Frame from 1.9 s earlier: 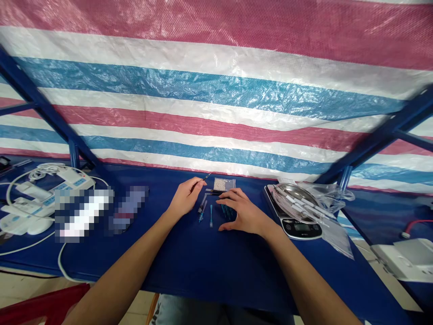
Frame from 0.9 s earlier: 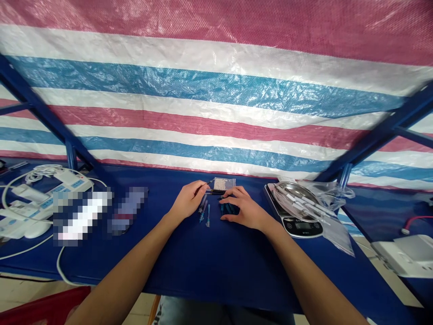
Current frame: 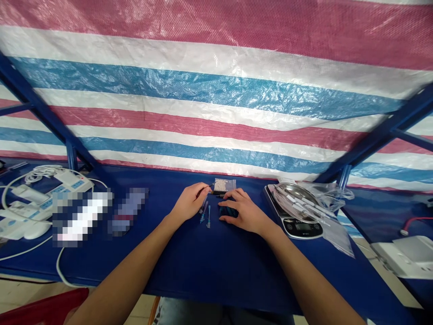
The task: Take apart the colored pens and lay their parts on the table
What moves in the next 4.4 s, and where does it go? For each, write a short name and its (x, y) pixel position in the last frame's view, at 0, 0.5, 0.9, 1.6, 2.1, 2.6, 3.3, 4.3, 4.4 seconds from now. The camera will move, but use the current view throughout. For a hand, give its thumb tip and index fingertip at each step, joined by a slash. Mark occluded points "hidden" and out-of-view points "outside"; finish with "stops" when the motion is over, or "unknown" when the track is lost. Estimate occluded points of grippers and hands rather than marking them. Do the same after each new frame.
red pen barrel: (201, 191) (202, 191) (203, 193) (206, 196) (207, 198) (209, 200) (206, 188) (209, 198) (209, 199)
teal pen grip: (231, 211) (232, 210) (233, 195) (232, 189) (228, 193) (222, 200) (225, 195) (223, 197) (223, 198)
left hand: (209, 187)/(213, 192) (210, 189)/(214, 194) (211, 190)/(213, 195) (216, 195)/(218, 199) (219, 199)/(219, 205) (219, 204)/(224, 206) (214, 191)/(211, 182) (219, 202)/(219, 198) (218, 203)/(219, 200)
right hand: (222, 219)/(217, 205) (222, 218)/(218, 209) (226, 203)/(226, 192) (240, 187)/(234, 188) (236, 192)/(231, 190) (227, 201)/(223, 197) (231, 190)/(226, 198) (228, 198)/(225, 196) (226, 196)/(226, 200)

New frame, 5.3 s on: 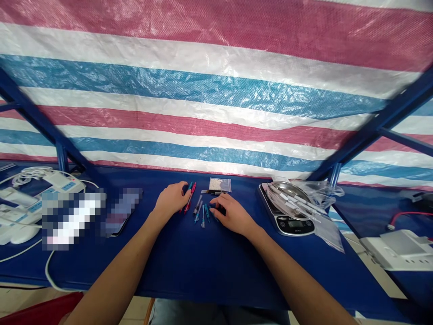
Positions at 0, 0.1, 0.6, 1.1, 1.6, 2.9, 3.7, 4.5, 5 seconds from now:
gray pen barrel: (198, 204) (198, 204) hidden hidden hidden (205, 204) (201, 191) (195, 177) (196, 179)
pale pen refill: (214, 192) (214, 192) (215, 192) (216, 192) (217, 193) (228, 186) (235, 184) hidden hidden
dark blue pen refill: hidden hidden (218, 193) (210, 197) (220, 205) stops
left hand: (190, 190)/(188, 185) (191, 189)/(189, 185) (206, 195)/(209, 193) (209, 200)/(213, 194) (211, 207)/(215, 203) (212, 207)/(216, 204) (210, 195)/(210, 188) (202, 185)/(192, 166) (201, 185)/(195, 169)
right hand: (212, 210)/(210, 205) (218, 202)/(214, 200) (227, 194)/(222, 194) (223, 198)/(218, 199) (227, 198)/(221, 195) (226, 192)/(222, 191) (229, 189)/(227, 186) (210, 216)/(203, 203) (208, 225)/(203, 207)

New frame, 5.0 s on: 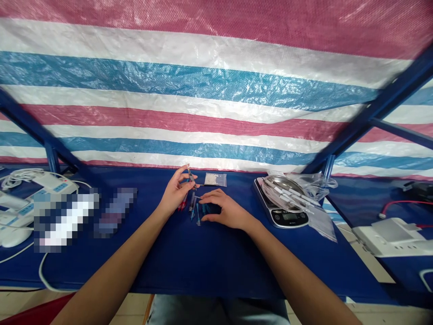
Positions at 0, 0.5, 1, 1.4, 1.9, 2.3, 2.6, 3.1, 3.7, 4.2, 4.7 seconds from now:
gray pen barrel: (190, 176) (196, 187) (197, 192) (197, 191) (197, 190) (190, 184) (191, 183) (184, 177) (181, 178) (188, 186) (193, 191)
gray pen grip: (192, 202) (192, 202) (192, 202) (192, 202) (192, 202) (192, 202) (192, 202) (192, 202) (204, 192) (215, 183) (217, 185)
teal pen grip: (204, 208) (220, 185) (216, 189) (218, 186) (219, 185) (215, 194) (214, 194) hidden hidden (209, 190) (209, 190)
left hand: (195, 182)/(190, 166) (201, 187)/(205, 188) (205, 190)/(209, 194) (205, 191)/(209, 194) (202, 187)/(208, 191) (192, 176)/(196, 176) (191, 176)/(195, 175) (185, 171)/(184, 170) (190, 175)/(189, 173) (199, 185)/(202, 180) (204, 191)/(208, 186)
right hand: (203, 221)/(198, 204) (225, 188)/(218, 178) (222, 190)/(216, 184) (226, 185)/(217, 182) (225, 184)/(218, 182) (213, 203)/(212, 193) (213, 204)/(211, 193) (203, 206)/(200, 196) (179, 226)/(184, 206) (218, 184)/(215, 180) (216, 189)/(212, 181)

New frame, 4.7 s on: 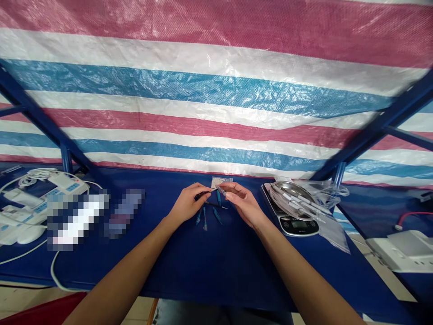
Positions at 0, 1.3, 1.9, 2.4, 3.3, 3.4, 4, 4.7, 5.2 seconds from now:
gray pen barrel: (201, 195) (202, 196) (204, 199) (204, 200) (205, 202) (206, 203) (206, 201) (211, 182) (183, 184)
gray pen grip: (226, 190) (226, 188) (219, 198) (220, 200) (219, 201) (220, 203) (222, 201) (219, 192) (189, 179)
left hand: (212, 195)/(215, 190) (211, 196)/(216, 192) (214, 204)/(215, 193) (214, 204)/(215, 196) (214, 205)/(217, 201) (214, 205)/(218, 202) (212, 203)/(216, 199) (207, 188)/(207, 173) (191, 184)/(189, 177)
right hand: (225, 194)/(221, 186) (233, 180)/(223, 192) (221, 195)/(221, 202) (218, 199)/(221, 202) (218, 200)/(222, 209) (218, 200)/(222, 211) (216, 203)/(221, 207) (217, 195)/(217, 203) (219, 196)/(216, 196)

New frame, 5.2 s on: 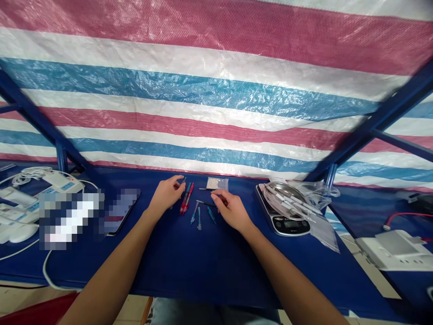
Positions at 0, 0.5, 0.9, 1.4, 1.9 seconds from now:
gray pen barrel: (179, 184) (180, 204) hidden hidden hidden
teal pen grip: hidden (213, 193) (209, 201) stops
left hand: (186, 184)/(185, 177) (189, 184)/(189, 183) (198, 193)/(203, 192) (202, 208)/(206, 200) (202, 210)/(204, 201)
right hand: (213, 196)/(211, 196) (212, 206)/(211, 202) (218, 203)/(218, 204) (219, 198)/(216, 198) (218, 202)/(213, 204)

